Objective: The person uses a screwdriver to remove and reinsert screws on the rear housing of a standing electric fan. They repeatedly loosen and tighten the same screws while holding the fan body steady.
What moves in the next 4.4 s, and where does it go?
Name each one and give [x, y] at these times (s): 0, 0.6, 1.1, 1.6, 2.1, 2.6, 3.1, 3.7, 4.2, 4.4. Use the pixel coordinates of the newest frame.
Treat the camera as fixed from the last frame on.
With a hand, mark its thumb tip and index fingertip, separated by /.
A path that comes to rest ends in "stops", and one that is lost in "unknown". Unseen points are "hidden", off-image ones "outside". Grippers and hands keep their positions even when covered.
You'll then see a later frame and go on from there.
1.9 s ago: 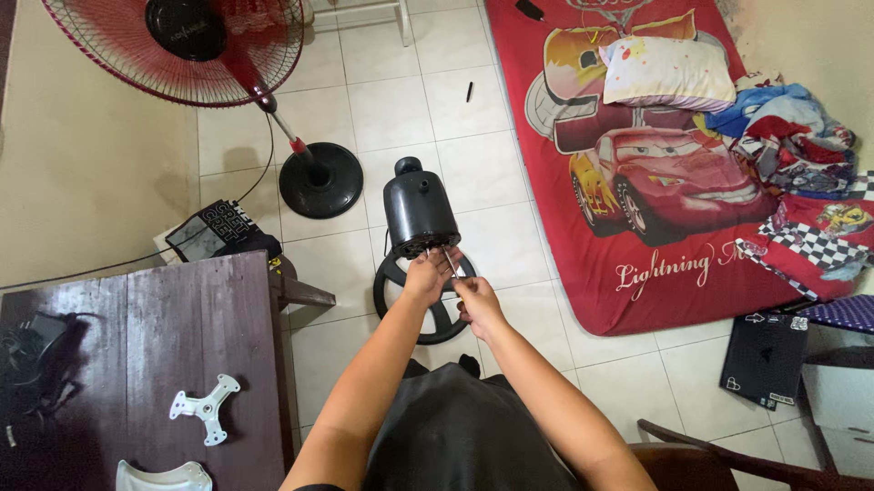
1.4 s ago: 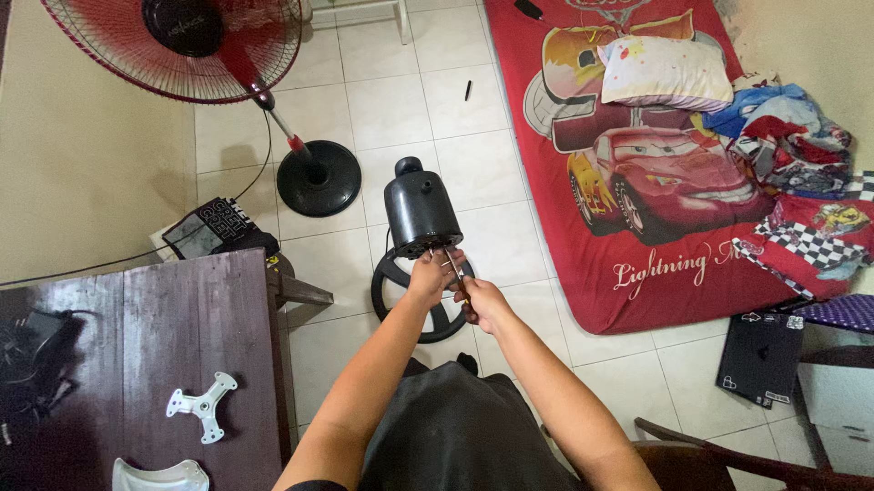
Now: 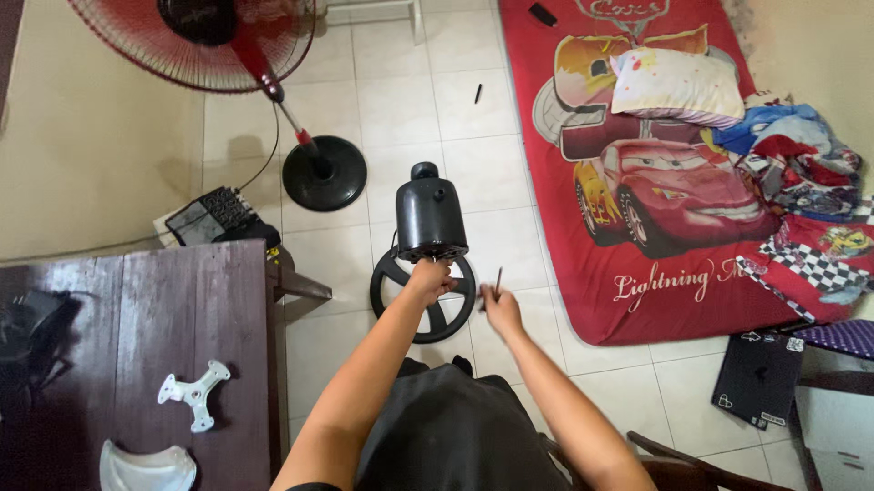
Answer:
screwdriver with yellow and black handle: [497, 289] [484, 259] [490, 252] [493, 250] [494, 250] [502, 270] [468, 314] [441, 313] stops
left hand: [451, 261]/[452, 263] [451, 262]/[453, 271] [458, 262]/[454, 264] [459, 263]/[459, 265] [467, 260]/[462, 265] [456, 265]/[451, 269] [445, 293]/[446, 285] [422, 279]/[428, 277] stops
right hand: [480, 286]/[478, 296] [467, 255]/[473, 250] [472, 254]/[481, 255] [472, 254]/[480, 254] [471, 254]/[479, 256] [492, 282]/[492, 280] [464, 323]/[463, 319] [439, 326]/[438, 319] [439, 322]/[438, 314] [439, 318]/[441, 311]

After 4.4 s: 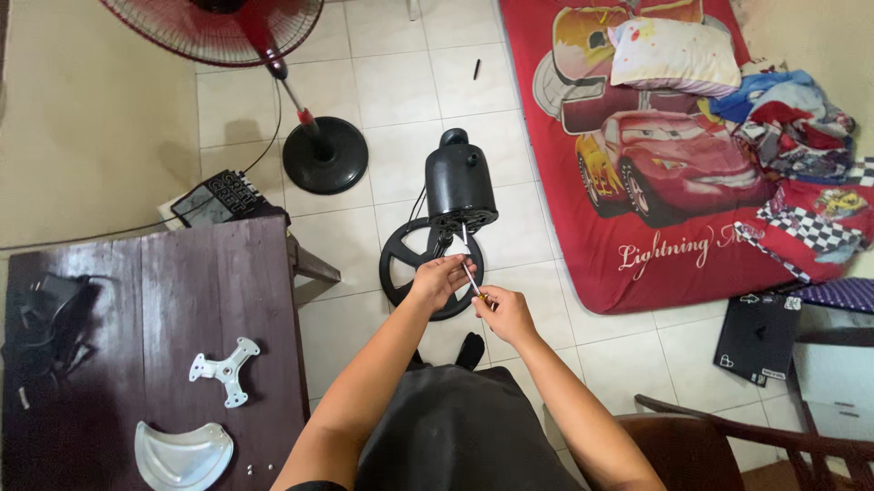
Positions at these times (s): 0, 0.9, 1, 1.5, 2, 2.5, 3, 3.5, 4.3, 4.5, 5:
screwdriver with yellow and black handle: [477, 289] [475, 279] [476, 278] [478, 259] [478, 253] [478, 253] [481, 248] [480, 251] [488, 252] [487, 258] [489, 259]
left hand: [458, 257]/[463, 259] [461, 250]/[463, 252] [463, 249]/[461, 250] [467, 229]/[461, 229] [469, 225]/[462, 225] [467, 224]/[460, 222] [460, 228]/[462, 226] [457, 222]/[466, 228] [458, 226]/[469, 233] stops
right hand: [474, 299]/[474, 293] [471, 290]/[472, 284] [472, 290]/[472, 286] [471, 268]/[477, 264] [471, 257]/[476, 258] [470, 255]/[476, 258] [482, 252]/[481, 250] [478, 257]/[485, 261] [489, 253]/[485, 261] [488, 255]/[484, 262] [496, 253]/[488, 266]

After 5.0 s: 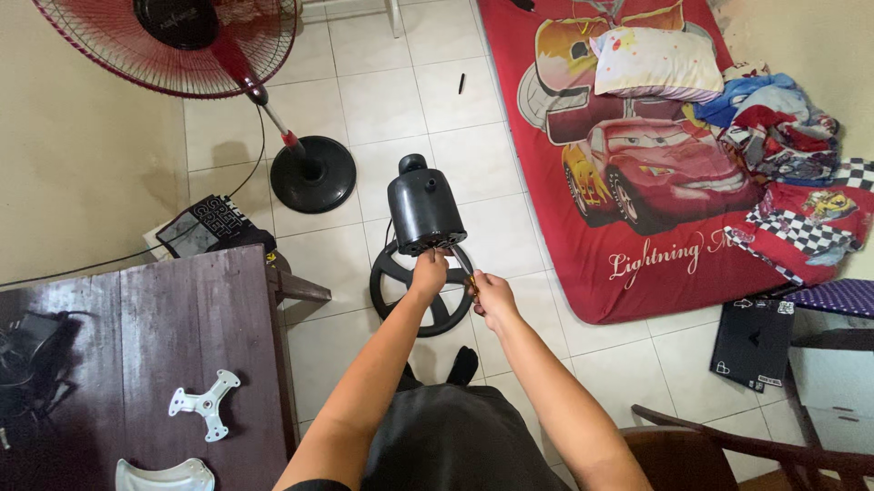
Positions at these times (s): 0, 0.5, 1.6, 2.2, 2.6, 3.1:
screwdriver with yellow and black handle: [470, 277] [463, 277] [469, 276] [473, 275] [483, 277] [502, 239]
left hand: [439, 249]/[450, 255] [443, 251]/[451, 256] [448, 249]/[448, 253] [451, 249]/[450, 257] [450, 264]/[451, 267] [411, 295]/[411, 299]
right hand: [476, 271]/[469, 284] [467, 272]/[457, 285] [463, 277]/[468, 280] [469, 276]/[462, 284] [472, 282]/[482, 289] [482, 240]/[483, 235]

